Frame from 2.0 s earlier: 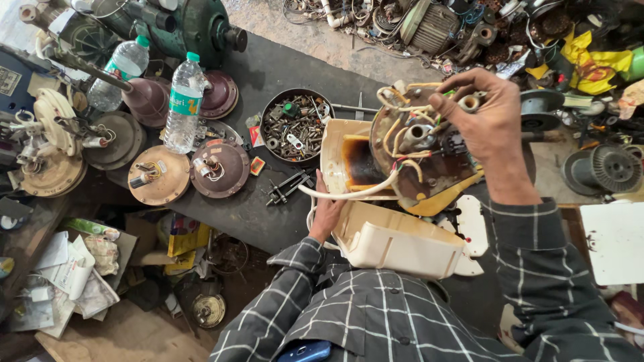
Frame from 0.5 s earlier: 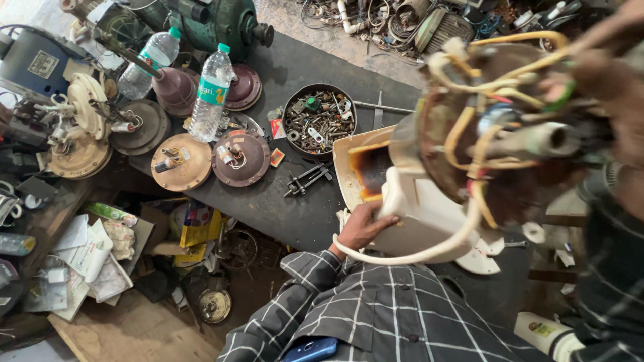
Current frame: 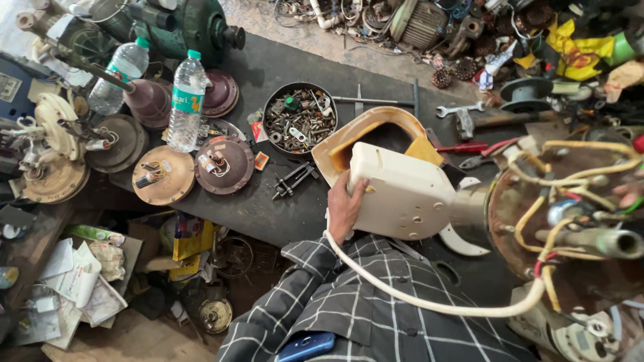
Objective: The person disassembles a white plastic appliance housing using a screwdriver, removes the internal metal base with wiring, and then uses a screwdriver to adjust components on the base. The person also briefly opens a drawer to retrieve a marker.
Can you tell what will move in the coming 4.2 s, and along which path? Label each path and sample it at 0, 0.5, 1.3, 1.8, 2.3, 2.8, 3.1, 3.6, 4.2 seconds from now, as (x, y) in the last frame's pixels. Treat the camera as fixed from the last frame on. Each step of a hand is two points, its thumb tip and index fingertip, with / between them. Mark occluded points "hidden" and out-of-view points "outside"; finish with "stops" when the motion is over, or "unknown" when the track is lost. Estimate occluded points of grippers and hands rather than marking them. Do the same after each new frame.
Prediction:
metal heater tank with wired base plate: (563, 221) (534, 299) (493, 282) (417, 269) (407, 246) (417, 241) (417, 234) (419, 230) (401, 234)
white plastic appliance housing: (399, 191) (416, 211) (402, 190) (347, 171) (340, 142) (336, 130) (331, 119) (332, 122) (338, 121)
white power cord with plug: (402, 298) (397, 317) (281, 216) stops
left hand: (366, 180)/(356, 171) (384, 262)/(366, 226) (369, 166)/(362, 147) (290, 142)/(295, 137) (276, 111)/(289, 118) (271, 102)/(288, 107) (261, 94)/(279, 99) (265, 99)/(281, 102) (272, 104)/(281, 105)
right hand: (568, 195)/(575, 195) (565, 273)/(570, 271) (531, 263)/(536, 267) (448, 260)/(453, 263) (437, 235)/(443, 238) (448, 229)/(454, 233) (449, 222)/(455, 226) (451, 216)/(458, 221) (433, 220)/(443, 223)

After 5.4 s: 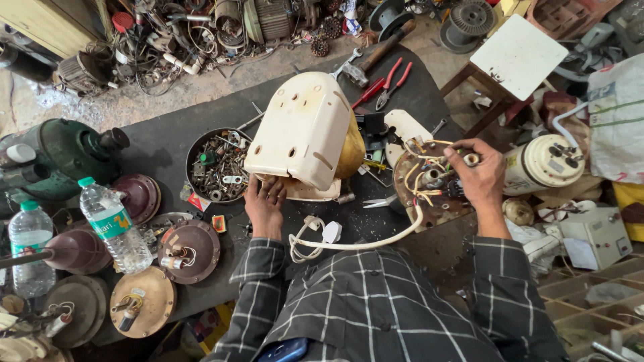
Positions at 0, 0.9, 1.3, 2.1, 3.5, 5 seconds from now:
metal heater tank with wired base plate: (433, 183) (521, 120) (553, 102) (571, 83) (556, 110) (494, 137)
white plastic appliance housing: (302, 131) (366, 88) stops
white power cord with plug: (322, 242) (410, 205) (414, 216) (371, 144) (346, 155) (346, 155)
green-handled scissors: (385, 203) (385, 203) (385, 203) (385, 203) hidden (538, 132)
left hand: (251, 177)/(260, 176) (501, 188)/(477, 181) (460, 221)/(454, 214) (409, 120)/(392, 121) (510, 124)/(482, 107) (478, 160)/(445, 151)
right hand: (447, 149)/(451, 148) (554, 84)/(526, 96) (584, 68)/(559, 76) (609, 39)/(576, 53) (593, 100)/(577, 87) (558, 136)/(542, 132)

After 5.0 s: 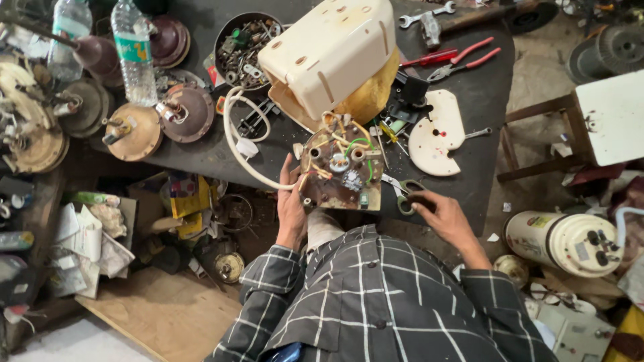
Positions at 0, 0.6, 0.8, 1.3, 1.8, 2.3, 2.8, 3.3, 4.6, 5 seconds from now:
metal heater tank with wired base plate: (340, 169) (294, 174) (291, 178) (308, 147) (302, 154) (321, 144) (342, 145) (345, 150) (351, 134) (357, 135)
green-handled scissors: (404, 193) (365, 182) (386, 206) stops
wooden drawer: hidden hidden hidden hidden hidden (349, 195) (352, 202) (362, 235) stops
black and grey marker: hidden hidden hidden hidden hidden hidden hidden (357, 219) (353, 200) (354, 200)
left hand: (303, 178)/(291, 155) (263, 184)/(265, 165) (260, 171)/(258, 149) (287, 134)/(291, 117) (269, 162)/(279, 147) (288, 150)/(295, 119) (306, 149)/(312, 118) (294, 139)/(307, 131) (317, 121)/(333, 95) (332, 110)/(355, 96)
right hand: (415, 206)/(411, 195) (392, 203)/(395, 204) (395, 194)/(400, 203) (398, 201)/(402, 207) (396, 185)/(401, 195) (403, 201)/(393, 201) (342, 207)/(348, 192) (349, 259)/(349, 252) (352, 203)/(354, 195) (352, 203)/(354, 196)

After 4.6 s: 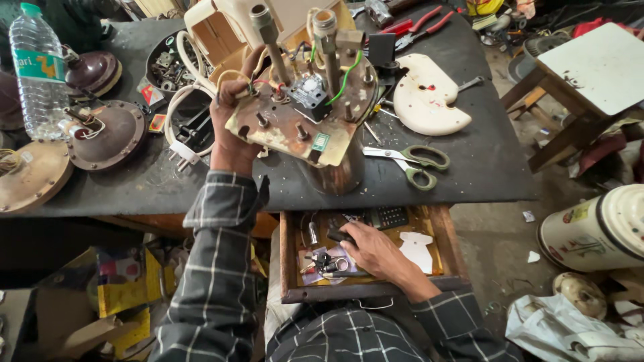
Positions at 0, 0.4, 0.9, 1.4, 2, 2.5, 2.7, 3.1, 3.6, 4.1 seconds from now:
metal heater tank with wired base plate: (307, 111) (317, 108) (322, 107) (324, 104) (330, 102) stops
black and grey marker: (342, 237) (345, 238) (344, 236) (369, 226) (469, 150) (423, 116) (423, 113) (427, 112) (436, 70) (465, 67)
left hand: (241, 86)/(262, 49) (262, 61)/(295, 34) (268, 63)/(310, 35) (278, 55)/(312, 37) (283, 54)/(325, 30) (284, 56)/(320, 34) (285, 55)/(324, 31) (283, 53)/(326, 31) (284, 54)/(309, 43) (285, 46)/(328, 20)
right hand: (343, 244)/(343, 232) (343, 244)/(344, 233) (341, 243)/(339, 231) (372, 234)/(374, 221) (467, 156)/(458, 106) (383, 115)/(395, 97) (382, 111)/(393, 94) (381, 111)/(393, 99) (396, 94)/(397, 93) (412, 93)/(421, 97)

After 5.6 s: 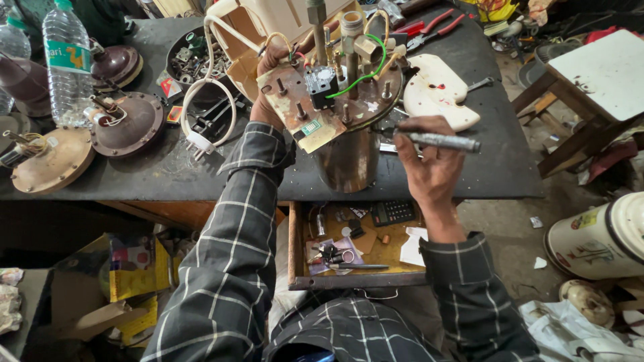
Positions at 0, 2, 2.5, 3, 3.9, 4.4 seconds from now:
metal heater tank with wired base plate: (332, 96) hidden hidden (365, 108) (353, 108) (351, 99)
wooden drawer: (372, 244) (372, 244) (372, 244) (372, 244) (370, 210) (375, 207)
black and grey marker: (439, 140) (369, 228) (376, 228) (383, 227) hidden hidden
right hand: (395, 135)/(404, 125) (371, 236)/(367, 224) (355, 229)/(356, 227) (421, 253)/(420, 232) (374, 204)/(395, 168) (378, 169)/(414, 128)

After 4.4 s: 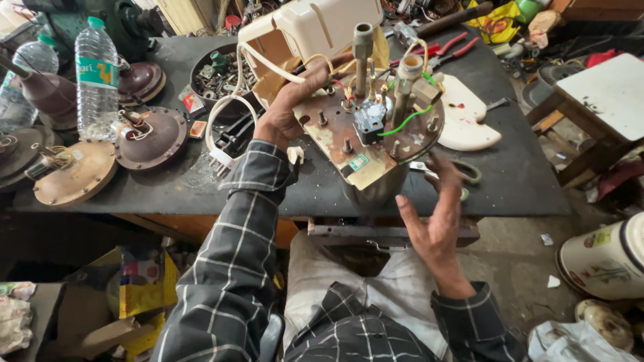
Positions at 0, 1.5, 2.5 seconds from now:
metal heater tank with wired base plate: (370, 126) (384, 216) (367, 297)
left hand: (325, 73)/(345, 60) (315, 201)/(310, 151) (342, 293)/(322, 242)
right hand: (400, 196)/(436, 156) (481, 239)/(466, 177) (411, 306)/(406, 257)

